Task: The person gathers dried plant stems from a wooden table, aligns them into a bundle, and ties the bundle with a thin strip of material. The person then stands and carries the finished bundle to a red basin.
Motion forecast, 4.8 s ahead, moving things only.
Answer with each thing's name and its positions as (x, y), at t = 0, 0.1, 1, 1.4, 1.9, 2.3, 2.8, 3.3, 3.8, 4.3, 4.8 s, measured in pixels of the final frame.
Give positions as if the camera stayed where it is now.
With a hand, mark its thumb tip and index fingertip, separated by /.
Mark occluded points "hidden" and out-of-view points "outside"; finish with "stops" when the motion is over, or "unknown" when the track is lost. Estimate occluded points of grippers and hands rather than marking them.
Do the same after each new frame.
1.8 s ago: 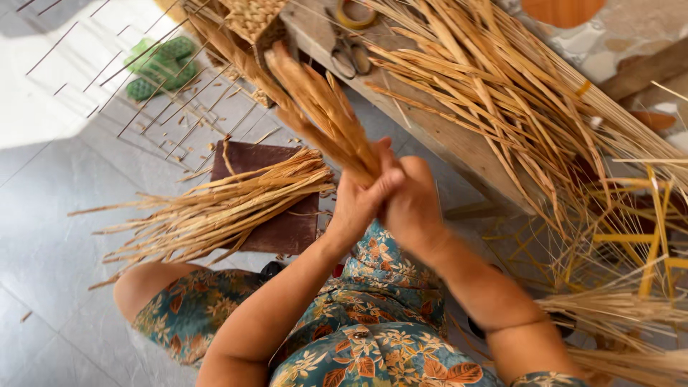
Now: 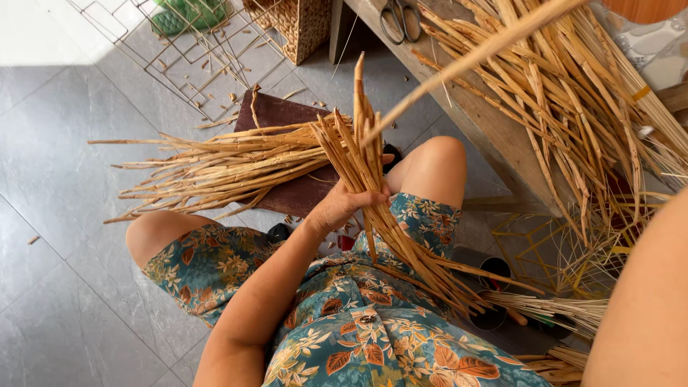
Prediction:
handful of dried stems: (371, 199) (370, 201) (407, 205) (417, 214) (410, 210) (410, 211) (406, 215) (409, 213) (402, 209) (414, 196) (349, 166)
left hand: (382, 199)/(387, 161) (380, 196)/(385, 162) (422, 213)/(439, 178) (435, 222)/(442, 172) (420, 203)/(424, 168) (413, 204)/(415, 186) (415, 220)/(425, 175) (424, 221)/(436, 185) (409, 198)/(425, 179) (435, 219)/(447, 202) (378, 191)/(382, 172)

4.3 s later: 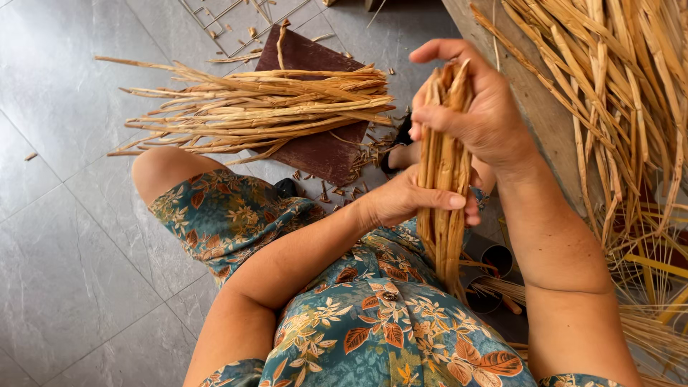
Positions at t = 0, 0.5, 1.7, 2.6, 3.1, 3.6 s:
large bundle of dried stems: (256, 108) (256, 108) (252, 114) (256, 127) (251, 123) (246, 120)
handful of dried stems: (444, 172) (385, 129) hidden hidden hidden hidden
thin tying strip: (279, 47) (279, 47) (279, 47) (279, 47) (320, 39) (320, 53)
left hand: (460, 199)/(475, 184) (413, 162)/(419, 141) (315, 157)/(320, 80) (279, 91)/(258, 87) (314, 75)/(305, 82) (311, 140)/(313, 87)
right hand: (418, 114)/(416, 61) (428, 76)/(417, 67) (346, 148)/(337, 86) (349, 142)/(335, 93) (363, 121)/(332, 86) (350, 115)/(360, 52)

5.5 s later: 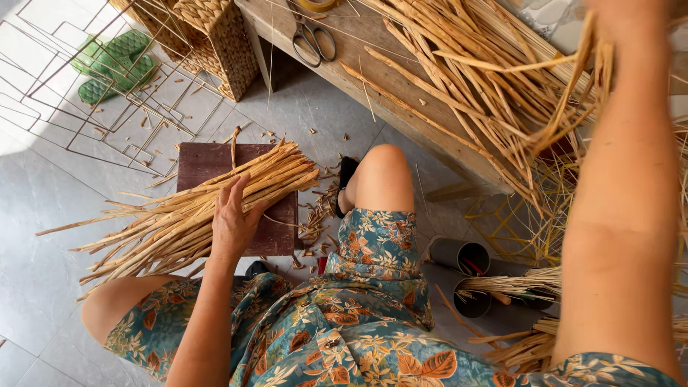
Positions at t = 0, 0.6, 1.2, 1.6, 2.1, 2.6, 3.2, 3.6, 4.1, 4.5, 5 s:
handful of dried stems: (586, 75) (465, 111) (467, 87) (579, 79) (325, 181) (344, 207) (360, 222) (361, 229) (350, 224) (352, 229) (338, 241)
left hand: (264, 202)/(246, 175) (266, 210)/(254, 190) (273, 210)/(262, 189) (283, 209)/(274, 188) (333, 193)/(335, 150) (370, 216)/(357, 203) (386, 234)/(380, 200) (379, 222)/(370, 188) (369, 205)/(336, 165) (372, 211)/(350, 180) (341, 257)/(365, 179)
right hand: (564, 26)/(582, 9) (445, 121)/(469, 104) (455, 102)/(470, 101) (556, 70)/(563, 50) (343, 225)/(335, 202) (353, 112)/(322, 73) (291, 148)/(278, 142) (247, 172)/(229, 139) (327, 189)/(306, 178) (320, 172)/(315, 165) (271, 172)/(227, 148)

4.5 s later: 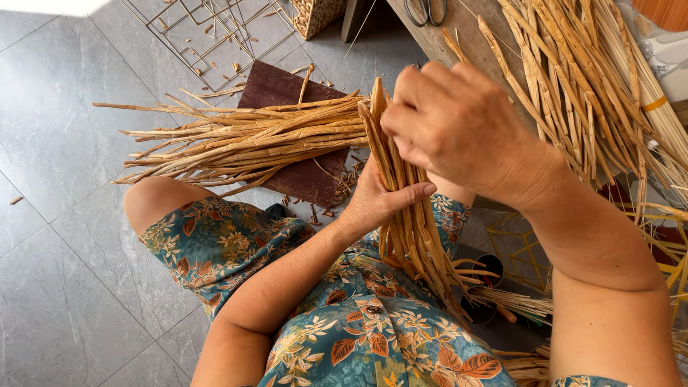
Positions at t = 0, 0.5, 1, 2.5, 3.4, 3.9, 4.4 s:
handful of dried stems: (409, 199) (396, 206) (380, 192) (421, 168) (412, 156) (416, 129) (258, 86)
left hand: (429, 189)/(415, 152) (400, 222)/(440, 155) (379, 193)/(395, 107) (407, 158)/(395, 139) (439, 164)/(439, 157) (433, 178)/(449, 155) (158, 136)/(159, 98)
right hand: (404, 132)/(406, 122) (407, 108)/(349, 70) (397, 171)/(392, 150) (407, 120)/(407, 80) (385, 127)/(389, 43) (430, 60)/(405, 45) (379, 88)/(388, 65)

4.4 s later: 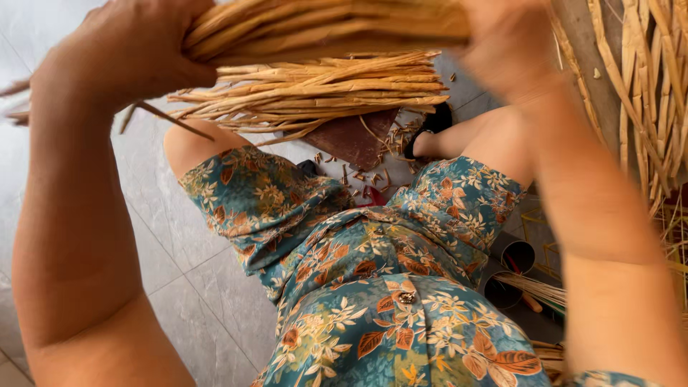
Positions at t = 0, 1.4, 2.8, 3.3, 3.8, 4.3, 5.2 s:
large bundle of dried stems: (312, 95) (295, 90) (296, 83) stops
handful of dried stems: hidden hidden hidden (623, 86) outside outside (473, 169)
left hand: (203, 73)/(206, 30) (350, 131)/(365, 65) (317, 121)/(335, 42) (319, 118)/(328, 41) (330, 111)/(334, 32) (405, 109)/(401, 61) (491, 193)/(500, 144)
right hand: (444, 43)/(461, 15) (469, 52)/(475, 39) (548, 98)/(625, 71) (595, 94)/(619, 90) outside outside (669, 68)/outside

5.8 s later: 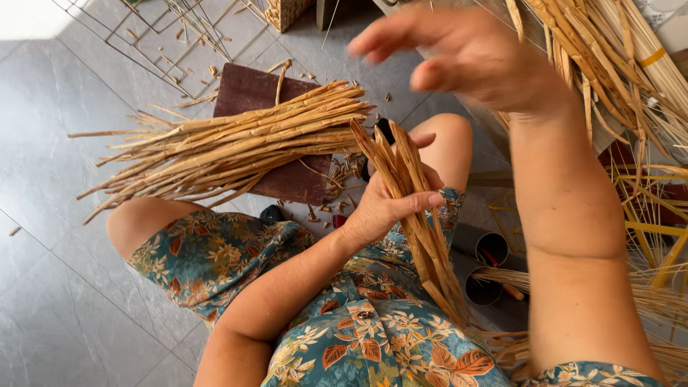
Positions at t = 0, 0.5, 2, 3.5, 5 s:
large bundle of dried stems: (237, 142) (237, 142) (237, 142) (237, 142) (211, 149)
handful of dried stems: (414, 210) (418, 211) (410, 219) (326, 70) hidden
left hand: (436, 202)/(427, 143) (424, 203)/(428, 175) (424, 219)/(437, 198) (180, 161)/(193, 106) (290, 176)/(283, 100)
right hand: (374, 111)/(339, 68) (405, 178)/(401, 164) (413, 179)/(402, 150) outside (454, 76)/(485, 56)

